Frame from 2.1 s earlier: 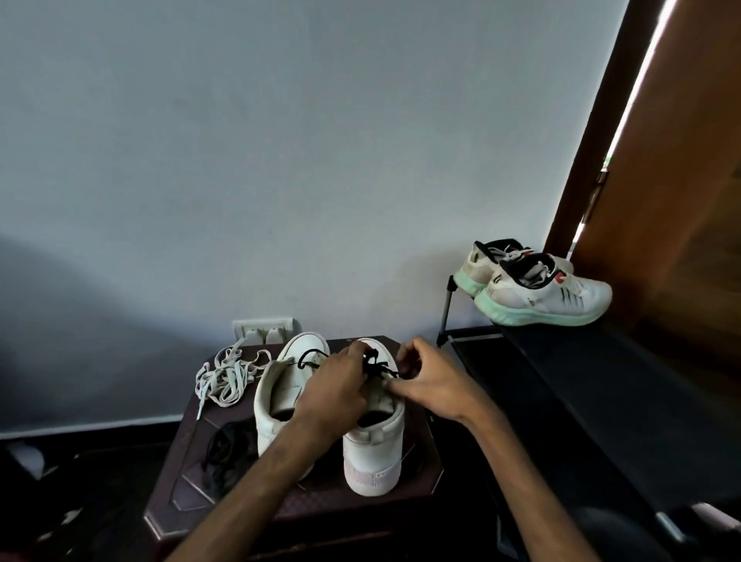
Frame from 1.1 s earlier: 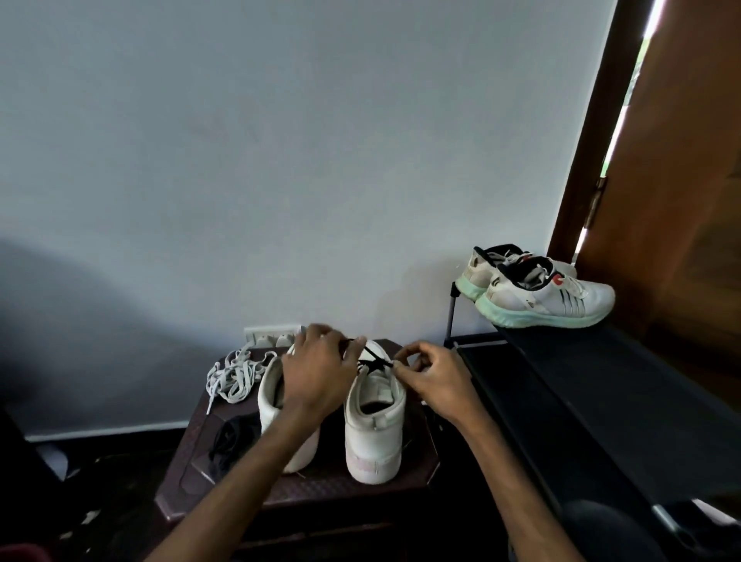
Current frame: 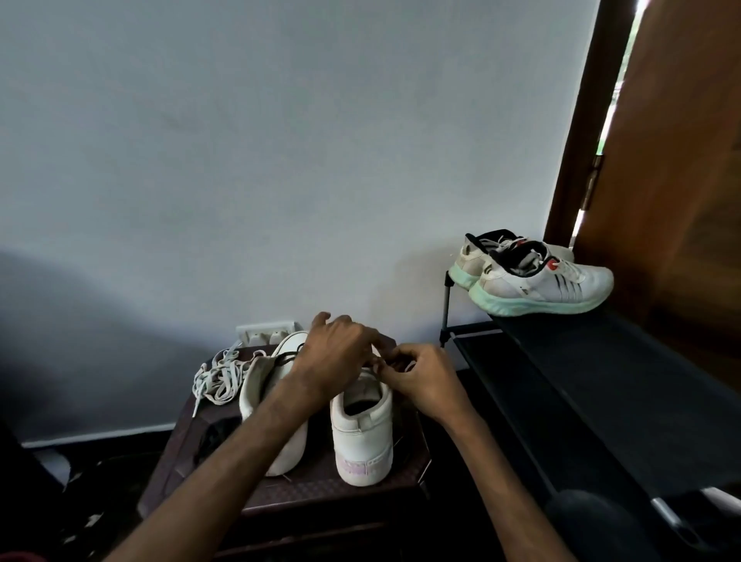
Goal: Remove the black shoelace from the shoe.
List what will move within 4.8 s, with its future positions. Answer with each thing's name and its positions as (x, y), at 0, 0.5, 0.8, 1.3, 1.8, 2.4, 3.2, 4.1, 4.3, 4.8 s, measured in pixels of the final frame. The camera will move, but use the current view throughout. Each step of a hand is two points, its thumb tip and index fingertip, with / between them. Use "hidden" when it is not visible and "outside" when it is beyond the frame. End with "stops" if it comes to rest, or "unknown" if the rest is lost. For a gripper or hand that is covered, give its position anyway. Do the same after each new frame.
black shoelace: (376, 358) (365, 371) (338, 357) (332, 362) (322, 364) (346, 371) (352, 367) (357, 357) (391, 369) (354, 314)
left hand: (371, 347)/(387, 339) (357, 361)/(370, 331) (302, 332)/(320, 303) (273, 365)/(299, 345) (258, 367)/(272, 355) (338, 367)/(331, 340) (327, 366)/(314, 359) (324, 369)/(313, 360) (328, 361)/(315, 361) (322, 375)/(324, 364)
right hand: (374, 364)/(381, 366) (363, 364)/(372, 366) (363, 365)/(373, 368) (363, 365)/(377, 367) (366, 359)/(377, 359) (346, 385)/(347, 370) (332, 362)/(345, 364) (370, 322)/(374, 325) (440, 263)/(441, 267) (322, 280)/(342, 266)

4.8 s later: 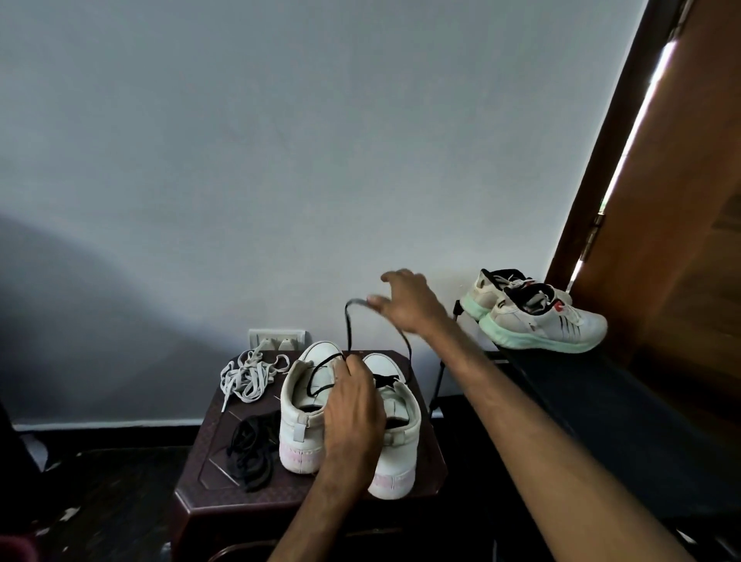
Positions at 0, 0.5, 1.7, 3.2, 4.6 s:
black shoelace: (391, 330) (383, 375) (396, 373) (356, 385) (403, 382)
left hand: (363, 382)/(365, 372) (366, 381)/(370, 364) (395, 375)/(386, 369) (321, 340)/(330, 315) (366, 375)/(362, 363)
right hand: (366, 296)/(381, 285) (405, 380)/(410, 397) (398, 378)/(398, 367) (402, 383)/(395, 366) (419, 360)/(421, 377)

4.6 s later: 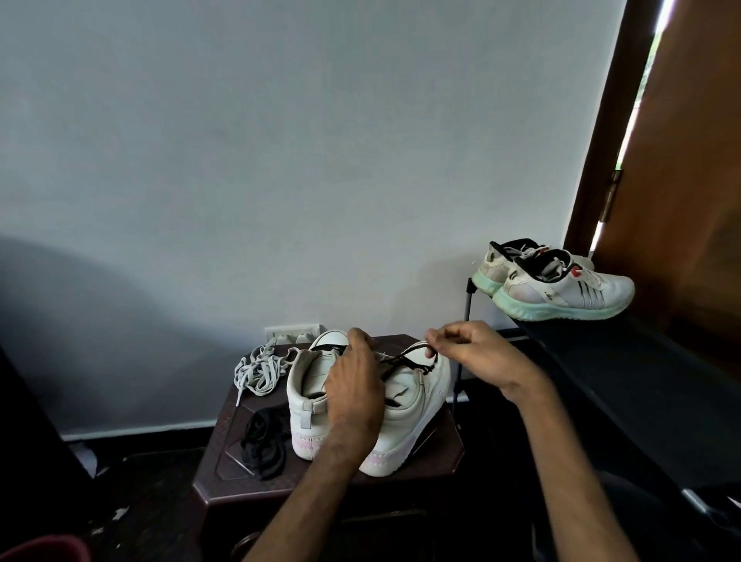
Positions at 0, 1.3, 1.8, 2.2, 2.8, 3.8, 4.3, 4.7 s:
black shoelace: (405, 360) (388, 363) (442, 360) (392, 294) (384, 353) (402, 352) (405, 357) (391, 353)
left hand: (372, 358)/(365, 346) (382, 355)/(367, 342) (362, 360)/(357, 351) (362, 377)/(365, 361) (370, 366)/(372, 357) (395, 338)/(386, 335) (403, 353)/(403, 341) (375, 331)/(380, 332)
right hand: (421, 337)/(426, 354) (399, 356)/(395, 348) (498, 262)/(488, 264) (367, 212)/(370, 220) (412, 368)/(430, 387) (412, 362)/(416, 368) (410, 363)/(407, 351) (410, 363)/(408, 353)

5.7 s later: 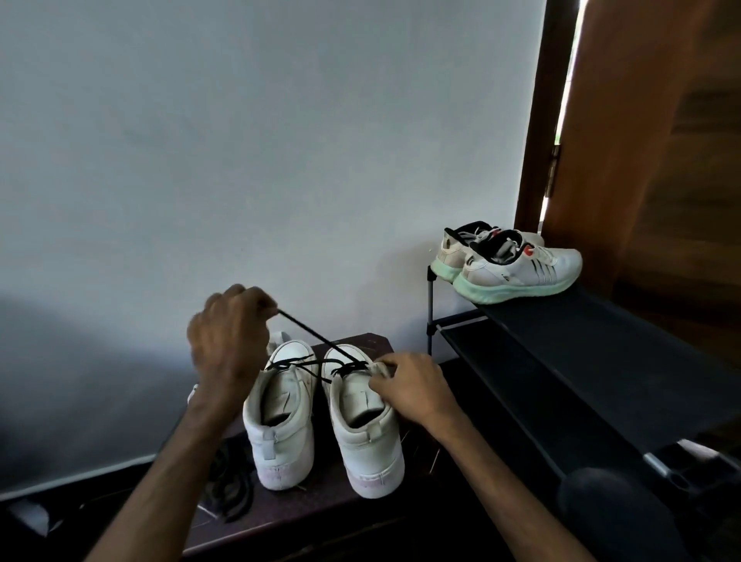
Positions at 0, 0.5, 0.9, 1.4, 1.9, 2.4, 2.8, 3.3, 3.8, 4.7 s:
black shoelace: (333, 355) (365, 370) (356, 371) (352, 374) (351, 375) (348, 376) (357, 389) (351, 384) (324, 339) (345, 372)
left hand: (261, 308)/(265, 305) (357, 358)/(345, 361) (333, 350)/(321, 358) (344, 370)/(335, 355) (325, 355)/(334, 350) (342, 359)/(320, 374) (360, 405)/(367, 399) (347, 369)/(355, 352) (281, 271)/(293, 267) (336, 368)/(323, 362)
right hand: (371, 379)/(374, 378) (383, 371)/(387, 355) (376, 365)/(359, 356) (366, 359)/(373, 369) (362, 351)/(362, 351) (356, 376)/(349, 376) (356, 375)/(346, 376) (361, 355)/(362, 341) (353, 354)/(351, 356) (354, 361)/(349, 372)

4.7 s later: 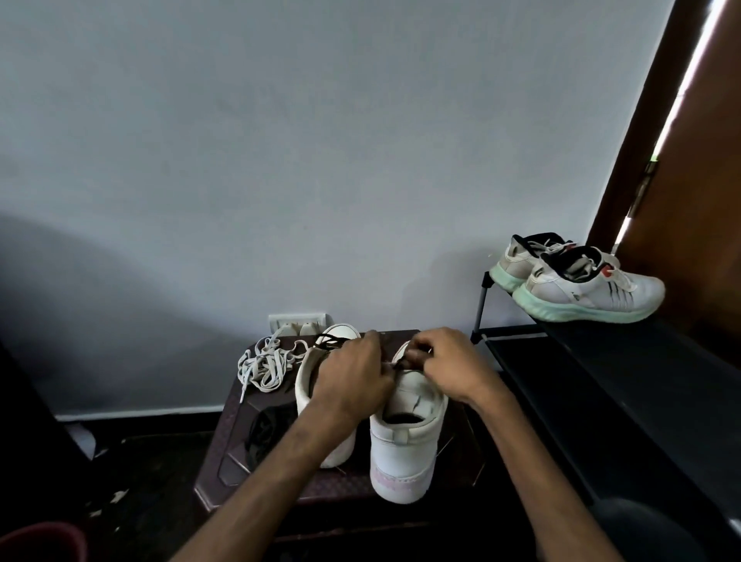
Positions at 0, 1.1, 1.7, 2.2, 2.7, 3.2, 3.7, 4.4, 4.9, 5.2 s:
black shoelace: (401, 364) (395, 390) (442, 362) (403, 351) (448, 355) (418, 362) (403, 359) (424, 369) (400, 377) (391, 366)
left hand: (391, 358)/(378, 350) (368, 361)/(364, 378) (374, 355)/(369, 366) (374, 357)/(373, 361) (381, 356)/(370, 363) (387, 354)/(390, 332) (387, 342)/(389, 337) (404, 354)/(406, 347) (389, 344)/(387, 334) (378, 363)/(375, 346)
right hand: (409, 355)/(404, 365) (385, 367)/(390, 370) (487, 280)/(483, 302) (395, 354)/(400, 337) (462, 286)/(455, 287) (447, 364)/(447, 362) (404, 373)/(409, 357) (428, 365)/(422, 375) (389, 361)/(391, 352) (387, 372)/(391, 364)

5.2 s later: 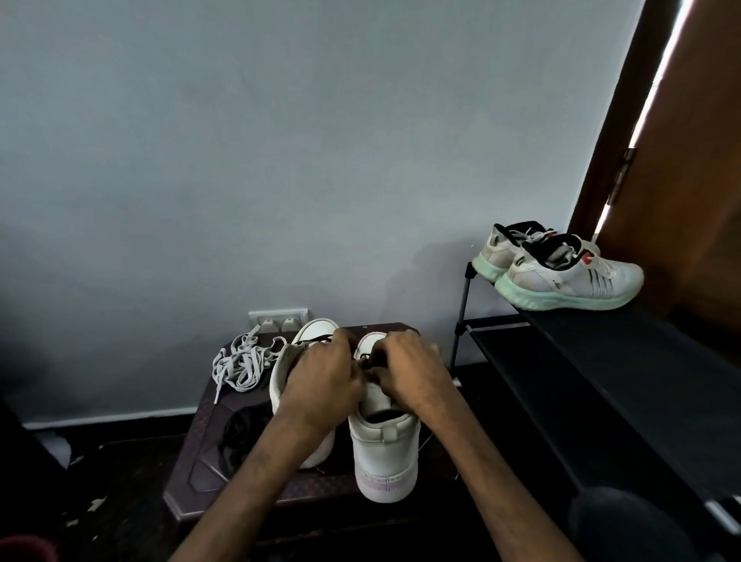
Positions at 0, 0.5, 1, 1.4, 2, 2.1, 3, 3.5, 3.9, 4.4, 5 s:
black shoelace: (370, 360) (369, 362) (386, 357) (365, 362) (381, 365) (364, 361) (410, 307) (385, 370) (394, 350) (395, 370) (394, 341)
left hand: (356, 357)/(353, 340) (355, 353)/(349, 346) (354, 353)/(347, 347) (350, 356)/(347, 347) (355, 352)/(347, 346) (350, 358)/(347, 345) (357, 355)/(352, 350) (345, 370)/(355, 362) (344, 373)/(354, 355) stops
right hand: (366, 366)/(370, 358) (372, 372)/(385, 365) (400, 353)/(403, 347) (374, 359)/(371, 351) (376, 336)/(372, 321) (373, 353)/(366, 343) (451, 247)/(453, 246) (383, 386)/(405, 359) (413, 319)/(428, 322) (394, 347)/(390, 344) (403, 241)/(399, 277)

